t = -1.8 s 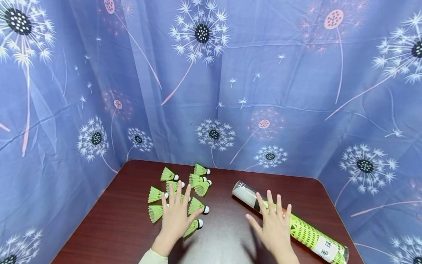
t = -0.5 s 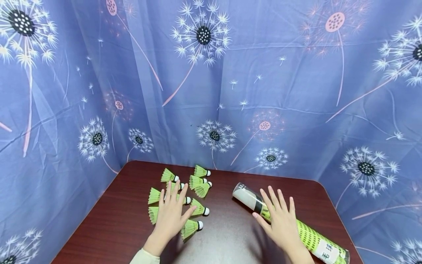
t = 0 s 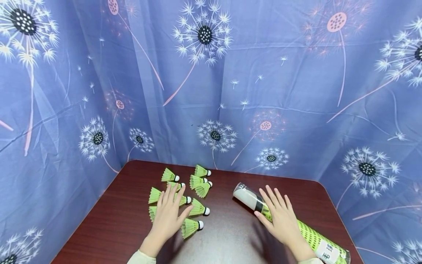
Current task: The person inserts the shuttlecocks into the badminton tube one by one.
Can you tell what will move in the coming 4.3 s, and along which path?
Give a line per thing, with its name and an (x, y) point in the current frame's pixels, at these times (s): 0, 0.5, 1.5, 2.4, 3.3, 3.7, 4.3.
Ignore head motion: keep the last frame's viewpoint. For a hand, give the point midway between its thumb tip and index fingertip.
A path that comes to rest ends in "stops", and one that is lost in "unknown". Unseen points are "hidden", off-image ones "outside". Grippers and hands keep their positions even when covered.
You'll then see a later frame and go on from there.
left hand: (190, 196) (184, 200) (186, 218) (188, 229) (189, 233) (190, 233) (191, 229)
right hand: (260, 201) (261, 202) (263, 204) (263, 207) stops

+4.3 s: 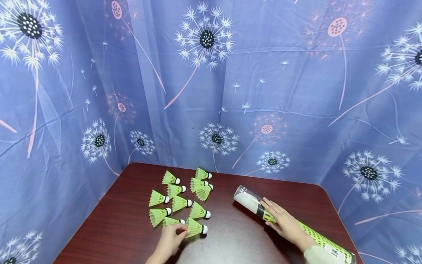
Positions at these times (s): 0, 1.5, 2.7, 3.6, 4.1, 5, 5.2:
badminton tube: (293, 227) (288, 228) (276, 224) (269, 223) (266, 224) stops
green shuttlecock: (196, 228) (188, 202) (196, 185) (206, 192) (207, 193) (210, 195) (210, 195)
left hand: (192, 232) (181, 204) (191, 186) (202, 192) (205, 194) (210, 198) (210, 200)
right hand: (266, 213) (261, 217) (251, 214) (246, 215) (243, 215) stops

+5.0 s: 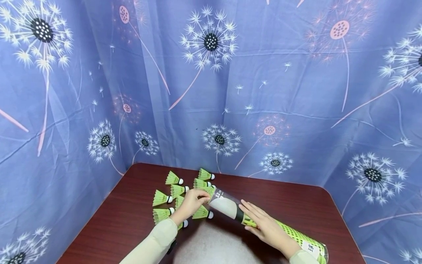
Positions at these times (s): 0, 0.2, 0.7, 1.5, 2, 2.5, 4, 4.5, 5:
green shuttlecock: (202, 213) (202, 213) (202, 213) (202, 213) (202, 213) (202, 213) (197, 198) (205, 195) (209, 197)
left hand: (213, 199) (213, 200) (213, 201) (204, 196) (194, 202) (199, 211) (191, 202) (199, 198) (206, 201)

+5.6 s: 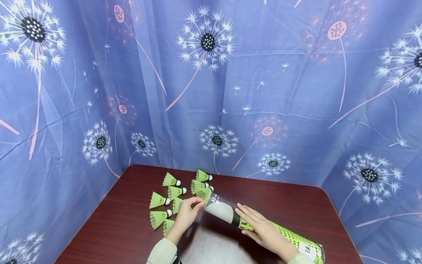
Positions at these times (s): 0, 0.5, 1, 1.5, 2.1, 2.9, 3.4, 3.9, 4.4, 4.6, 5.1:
green shuttlecock: (169, 227) (169, 227) (169, 227) (169, 227) (169, 227) (169, 227) (176, 225) (179, 221) (184, 212) (186, 206) (196, 200)
left hand: (206, 203) (207, 203) (208, 205) (198, 204) (163, 218) (170, 226) (172, 227) (172, 225) (175, 215) (177, 211) (187, 203)

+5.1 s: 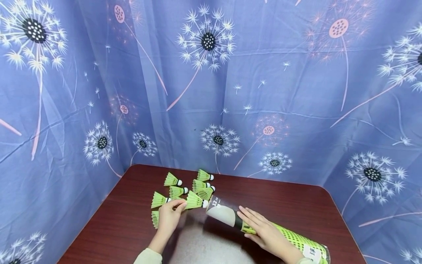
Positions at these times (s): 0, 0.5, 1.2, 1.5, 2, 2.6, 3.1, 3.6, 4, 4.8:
green shuttlecock: (196, 201) (204, 201) (206, 203) (207, 204) (209, 205) hidden hidden hidden hidden hidden
left hand: (188, 203) (201, 204) (204, 206) (206, 206) (208, 208) (194, 204) (177, 200) (181, 206) stops

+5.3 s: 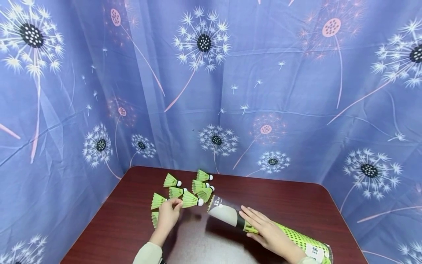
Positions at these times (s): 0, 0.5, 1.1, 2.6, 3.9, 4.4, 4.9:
green shuttlecock: (192, 200) (198, 199) (205, 203) (208, 205) hidden hidden hidden
green shuttlecock: (155, 219) (155, 219) (155, 219) (155, 219) (155, 219) (163, 215) (167, 214)
left hand: (184, 204) (191, 203) (201, 207) (208, 211) (157, 215) (159, 219) (162, 218)

